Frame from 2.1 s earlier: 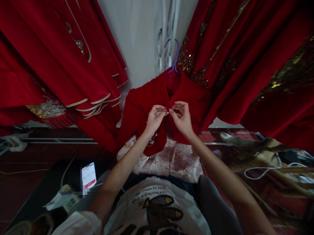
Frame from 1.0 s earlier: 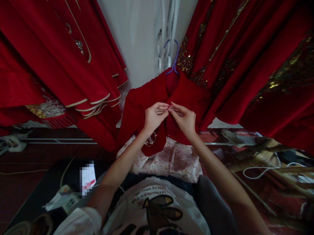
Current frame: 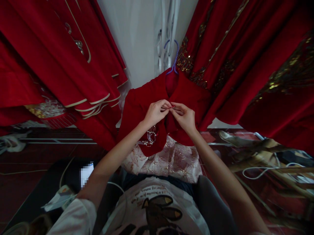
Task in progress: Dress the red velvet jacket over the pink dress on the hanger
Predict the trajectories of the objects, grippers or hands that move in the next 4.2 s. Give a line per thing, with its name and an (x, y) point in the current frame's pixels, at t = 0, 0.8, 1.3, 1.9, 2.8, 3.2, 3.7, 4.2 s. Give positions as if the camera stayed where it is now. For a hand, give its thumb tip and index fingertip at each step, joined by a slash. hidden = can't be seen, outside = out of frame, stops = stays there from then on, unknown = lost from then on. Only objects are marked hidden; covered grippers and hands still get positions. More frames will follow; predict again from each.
left hand: (169, 110)/(171, 108) (169, 109)/(171, 110) (166, 112)/(164, 110) (155, 121)/(148, 120) (150, 118)/(150, 118) (152, 122)/(152, 118) (150, 122)/(150, 120) (160, 140)/(158, 135)
right hand: (171, 110)/(171, 103) (172, 109)/(172, 102) (170, 122)/(177, 112) (187, 140)/(189, 131) (153, 121)/(156, 115) (154, 119)/(156, 114) (161, 120)/(159, 118) (169, 137)/(167, 134)

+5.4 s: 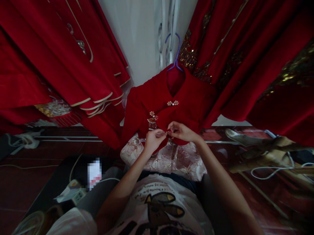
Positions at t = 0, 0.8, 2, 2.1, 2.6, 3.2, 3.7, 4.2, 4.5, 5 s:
left hand: (167, 135)/(166, 134) (154, 129)/(155, 127) (166, 134)/(165, 135) (165, 135)/(164, 135) (154, 120)/(155, 118) (156, 118)/(156, 118) (175, 108)/(175, 102) (175, 106)/(176, 105) (176, 107)/(177, 107) (177, 106)/(175, 105)
right hand: (169, 135)/(169, 130) (177, 123)/(177, 120) (169, 135)/(168, 132) (169, 136)/(168, 132) (174, 139)/(174, 136) (174, 139)/(172, 136) (179, 142)/(176, 137) (179, 139)/(176, 136) (178, 138)/(176, 136) (178, 124)/(178, 122)

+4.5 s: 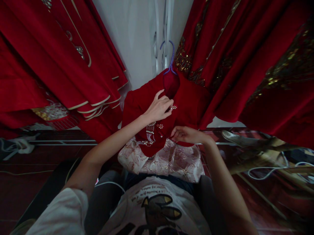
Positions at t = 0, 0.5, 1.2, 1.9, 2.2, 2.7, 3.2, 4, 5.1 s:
red velvet jacket: (165, 109) (165, 110) (168, 97) (169, 96) (170, 106) (133, 128) stops
pink brocade dress: (164, 159) (164, 159) (164, 159) (165, 141) (165, 141) (164, 140) (163, 140) (165, 147) (164, 145)
purple hanger: (171, 69) (171, 69) (171, 69) (171, 69) (169, 71) (169, 72) (169, 72) (164, 72) (161, 71)
left hand: (171, 110)/(173, 110) (172, 109)/(170, 107) (152, 101)/(146, 101) (141, 96)/(135, 94) (136, 90)/(127, 95) (137, 91)/(137, 93) unknown
right hand: (174, 140)/(172, 137) (174, 125)/(174, 124) (189, 92)/(203, 84) (202, 87)/(205, 93) (202, 86)/(207, 101) (203, 98)/(201, 97) (215, 98)/(212, 98) (201, 121)/(199, 124) (224, 105)/(222, 103)

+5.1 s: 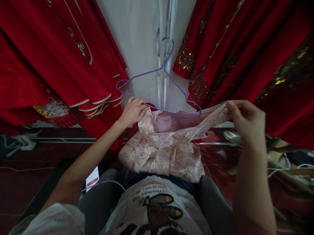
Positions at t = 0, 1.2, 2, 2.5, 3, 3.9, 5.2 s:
red velvet jacket: (135, 129) (135, 129) (135, 129) (136, 123) (136, 123) (128, 115) (149, 104)
purple hanger: (163, 69) (173, 70) (173, 70) (173, 69) (173, 69) (173, 69) (168, 70)
left hand: (147, 109)/(148, 109) (126, 98)/(126, 102) (136, 88)/(136, 90) (139, 102)/(139, 106) (142, 114)/(141, 112) (126, 86)/(128, 92) (148, 110)/(145, 114)
right hand: (228, 105)/(226, 103) (204, 86)/(204, 91) (204, 87)/(205, 93) (202, 88)/(203, 94) (202, 89)/(202, 95) (201, 89)/(203, 94) (176, 81)/(178, 90)

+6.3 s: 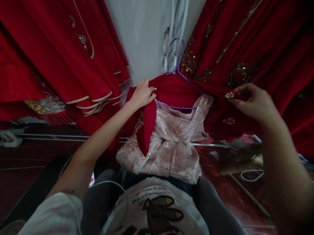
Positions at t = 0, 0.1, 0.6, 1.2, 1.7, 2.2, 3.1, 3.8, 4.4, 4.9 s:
red velvet jacket: (173, 98) (173, 99) (169, 105) (169, 109) stops
left hand: (154, 94)/(153, 94) (156, 95)/(154, 95) (156, 96)/(155, 97) (167, 115)/(168, 117) (165, 111)/(163, 107) (165, 112)/(164, 108) (169, 111)/(168, 110) (171, 112)/(171, 112) (153, 119)/(152, 115) (151, 121)/(147, 118)
right hand: (229, 101)/(234, 95) (218, 106)/(223, 98) (171, 110)/(174, 111) (173, 116)/(174, 109) (173, 113)/(173, 106) (172, 109)/(172, 101) (172, 110)/(171, 102) (169, 125)/(174, 102) (201, 121)/(202, 113) (160, 129)/(163, 121)

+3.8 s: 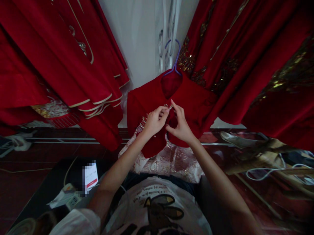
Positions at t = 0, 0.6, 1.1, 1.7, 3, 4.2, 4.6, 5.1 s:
left hand: (168, 111)/(169, 111) (152, 119)/(150, 115) (150, 121)/(146, 118) (153, 120)/(151, 117) (157, 139)/(158, 133) (156, 136)/(156, 133) (152, 133)/(149, 129) (151, 134)/(151, 133)
right hand: (167, 124)/(171, 101) (198, 118)/(199, 111) (159, 128)/(161, 120) (155, 119)/(153, 116) (166, 136)/(166, 130) (160, 133)/(158, 132) (162, 133)/(160, 131) (168, 129)/(167, 128)

